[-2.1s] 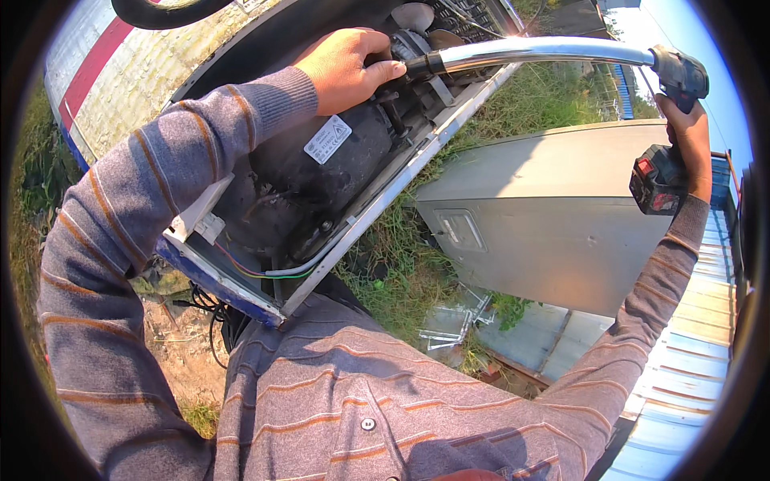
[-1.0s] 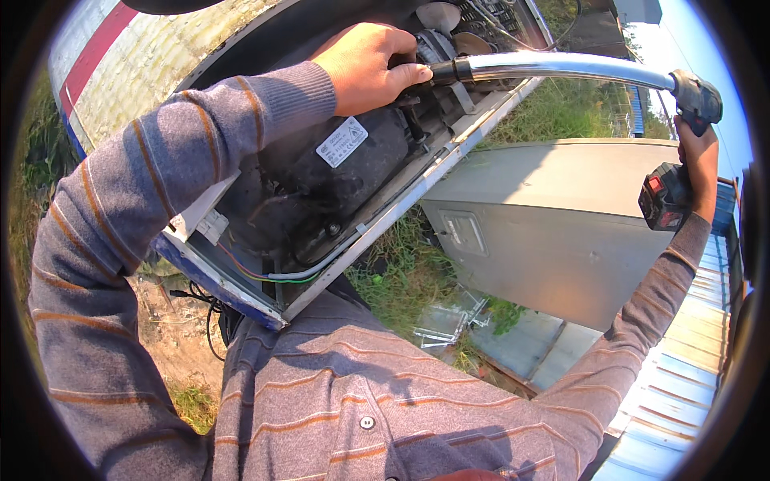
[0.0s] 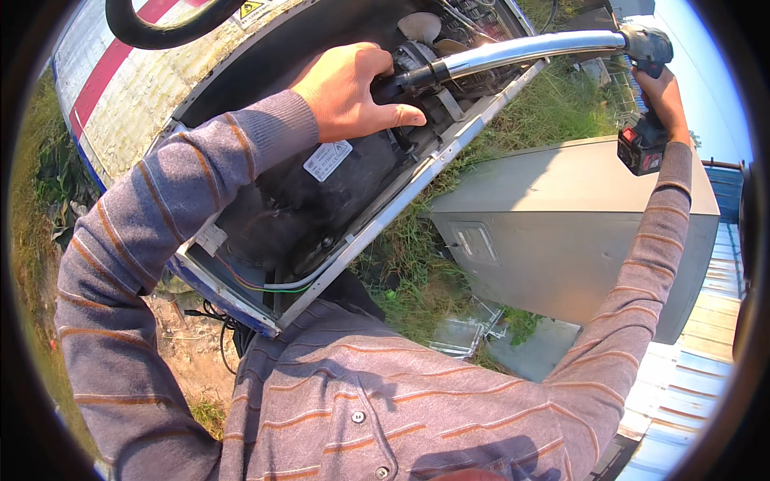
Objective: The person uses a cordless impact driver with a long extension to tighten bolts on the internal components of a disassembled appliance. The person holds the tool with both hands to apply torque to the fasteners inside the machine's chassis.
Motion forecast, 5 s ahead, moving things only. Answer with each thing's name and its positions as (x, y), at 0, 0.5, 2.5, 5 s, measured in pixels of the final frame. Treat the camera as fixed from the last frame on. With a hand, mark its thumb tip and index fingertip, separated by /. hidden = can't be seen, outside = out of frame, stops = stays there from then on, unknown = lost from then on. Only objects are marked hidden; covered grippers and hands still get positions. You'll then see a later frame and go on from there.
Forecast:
cordless impact driver: (647, 99) (635, 88) (647, 109) (680, 167)
long chrome extension tube with black end: (499, 53) (490, 52) (488, 61) (536, 77)
left hand: (404, 114)/(376, 83) (376, 124)/(379, 72) (372, 123)/(384, 77) (407, 85)/(422, 66)
right hand: (634, 67)/(641, 78) (622, 59)/(630, 70) (636, 79)/(645, 95) (672, 134)/(682, 145)

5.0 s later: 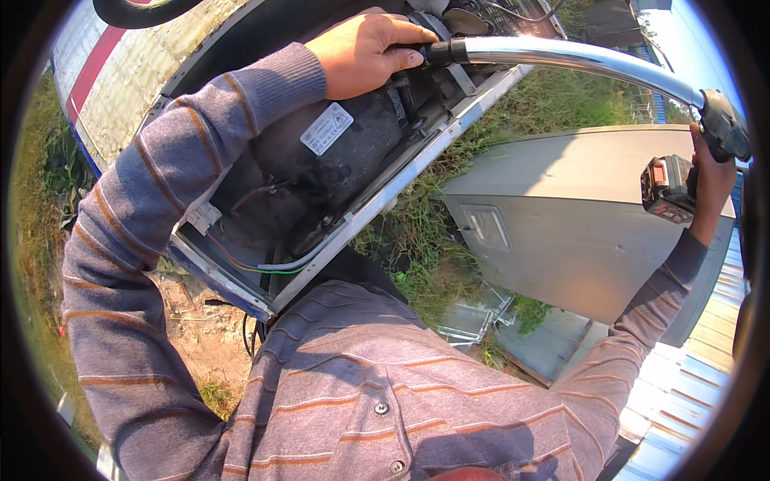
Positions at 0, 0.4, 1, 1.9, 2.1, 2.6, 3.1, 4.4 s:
cordless impact driver: (700, 162) (700, 157) (686, 129) (676, 119) (664, 93) (648, 76) (631, 59) (631, 82)
long chrome extension tube with black end: (553, 52) (540, 35) (530, 29) (519, 26) (516, 27) (504, 31) (503, 28) (486, 37)
left hand: (414, 56)/(430, 38) (399, 60)/(414, 41) (404, 59)/(408, 40) (377, 100)/(373, 40) (368, 99)/(375, 45) (378, 98)/(394, 36) (384, 102)/(389, 42) (337, 91)/(378, 51)
right hand: (693, 127)/(702, 140) (697, 105)/(700, 95) (681, 71)/(684, 84) (672, 67)/(675, 63) (657, 61)/(665, 70) (633, 49)/(642, 59) (620, 35)/(628, 33) (639, 53)/(642, 55)

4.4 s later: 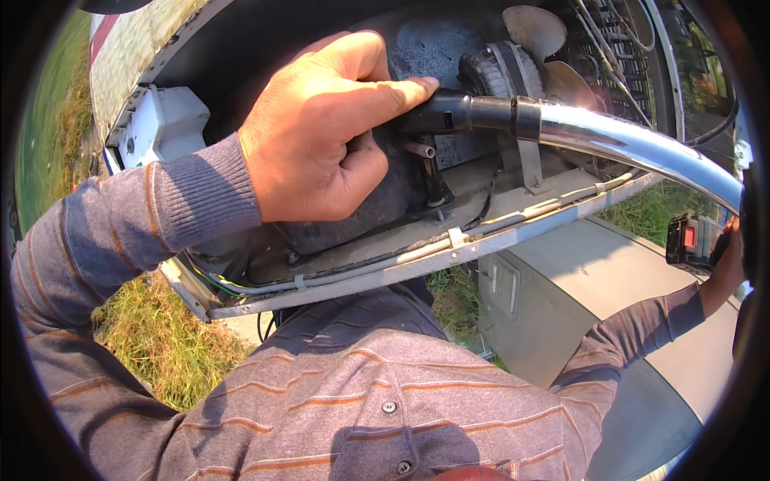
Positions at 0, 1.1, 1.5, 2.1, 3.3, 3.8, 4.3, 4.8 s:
cordless impact driver: (712, 240) (715, 280) (703, 376) hidden (730, 274) (729, 266) (730, 261) (722, 255)
long chrome extension tube with black end: (590, 132) (627, 158) (669, 206) (661, 145) (637, 138) (637, 143) (650, 172) (682, 176)
left hand: (344, 125)/(422, 85) (494, 145)/(494, 96) (539, 148)/(537, 110) (527, 112)/(521, 90) (523, 124)/(512, 103) (512, 110)/(529, 96) (590, 81)/(581, 47) (664, 213)/(608, 157)
right hand: (737, 216)/(738, 219) (732, 248)/(736, 246) unknown

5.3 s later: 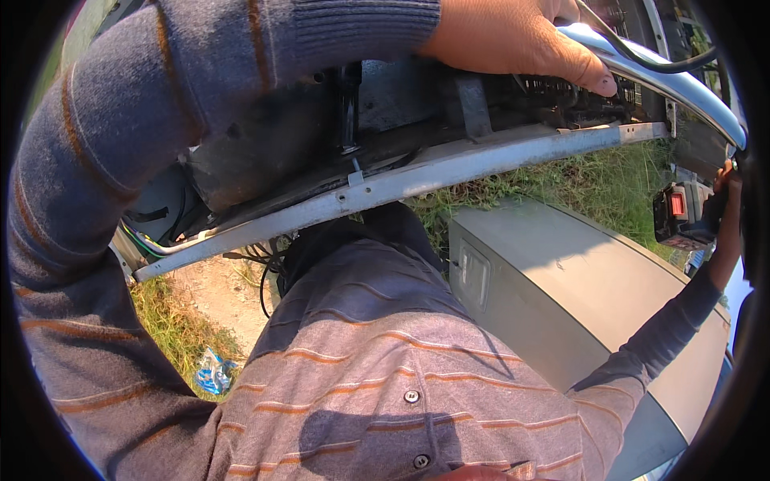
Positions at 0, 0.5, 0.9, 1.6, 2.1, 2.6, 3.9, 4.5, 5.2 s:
cordless impact driver: (704, 212) (710, 199) (705, 196) (709, 190) (711, 187) (713, 184) stops
long chrome extension tube with black end: (626, 60) (616, 75) (606, 77) (613, 77) stops
left hand: (600, 126)/(561, 89) (594, 115)/(553, 97) (587, 120)/(552, 86) (586, 129)/(541, 81) (588, 118)/(557, 73) (587, 121)/(543, 69) (582, 123)/(528, 74) (581, 117)/(528, 71) (579, 123)/(526, 74)
right hand: (728, 167)/(724, 176) (728, 170)/(723, 170) (727, 163)/(726, 157) (728, 163)/(730, 151) (725, 157)/(726, 145) stops

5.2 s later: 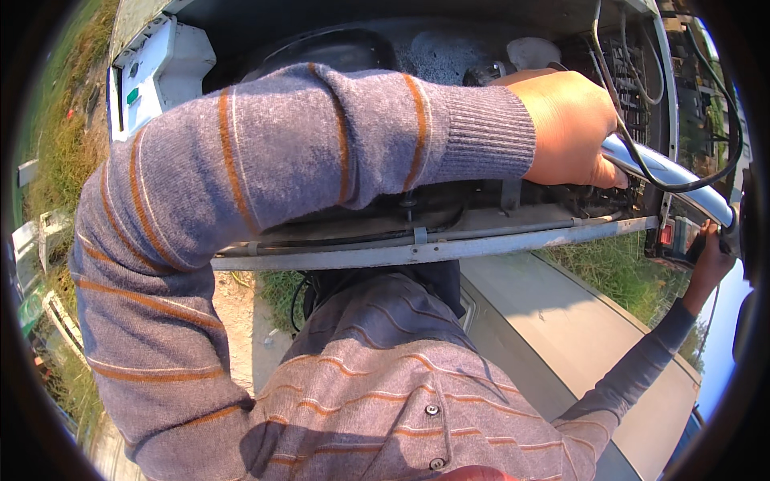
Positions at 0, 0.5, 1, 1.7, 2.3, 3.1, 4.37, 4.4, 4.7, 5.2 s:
cordless impact driver: (695, 243) (696, 242) (696, 238) (692, 234) (690, 230) (693, 231) (692, 226) (692, 227) (675, 151) (592, 240)
long chrome extension tube with black end: (635, 159) (636, 160) (633, 155) (635, 156) (636, 147) (629, 147) (620, 147) (621, 149) (610, 153) (598, 162)
left hand: (608, 189)/(579, 148) (607, 191)/(580, 153) (605, 186)/(577, 149) (613, 178)/(587, 140) (609, 165)/(593, 132) (600, 175)/(568, 137) (592, 175)/(562, 136) (592, 175)/(562, 136) (574, 173)/(553, 138) (568, 182)/(544, 143)
right hand: (712, 223)/(717, 215) (713, 230)/(723, 220) (713, 227)/(724, 216) (710, 211)/(718, 196) (709, 199)/(714, 192) (707, 211)/(710, 207) (708, 211)/(712, 204) (708, 211)/(712, 203) (654, 157)/(656, 151) (624, 209)/(619, 211)

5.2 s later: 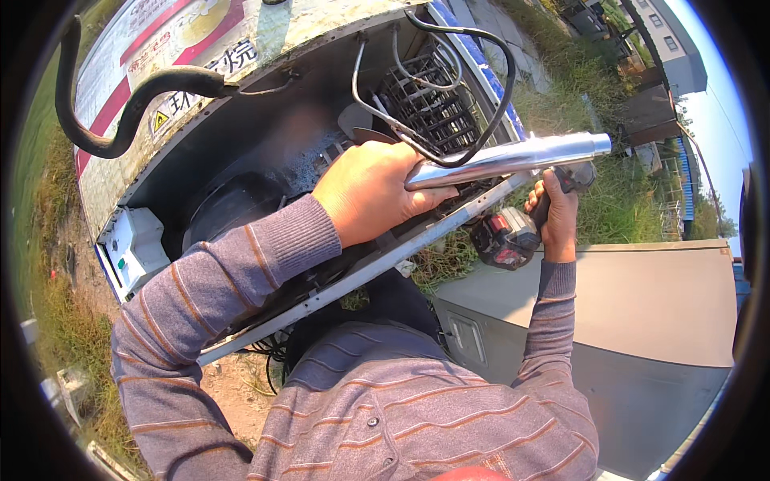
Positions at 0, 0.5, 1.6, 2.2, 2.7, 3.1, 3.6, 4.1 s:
cordless impact driver: (532, 216) (493, 285) (421, 308) (400, 381) (360, 381) (346, 381) (342, 405) hidden
long chrome extension tube with black end: (469, 165) (551, 229) (214, 391) (232, 417) (181, 396) (98, 335) hidden (172, 215)
left hand: (448, 199)/(417, 178) (467, 215)/(468, 199) (219, 385)/(221, 389) (244, 416)/(246, 419) (189, 393)/(190, 398) (107, 334)/(111, 343) unknown
right hand: (545, 173)/(544, 177) (505, 249)/(508, 249) (410, 313)/(409, 300) (393, 389)/(395, 389) (351, 392)/(360, 385) (336, 389)/(345, 380) (330, 399)/(338, 393) (322, 396)/(329, 392)

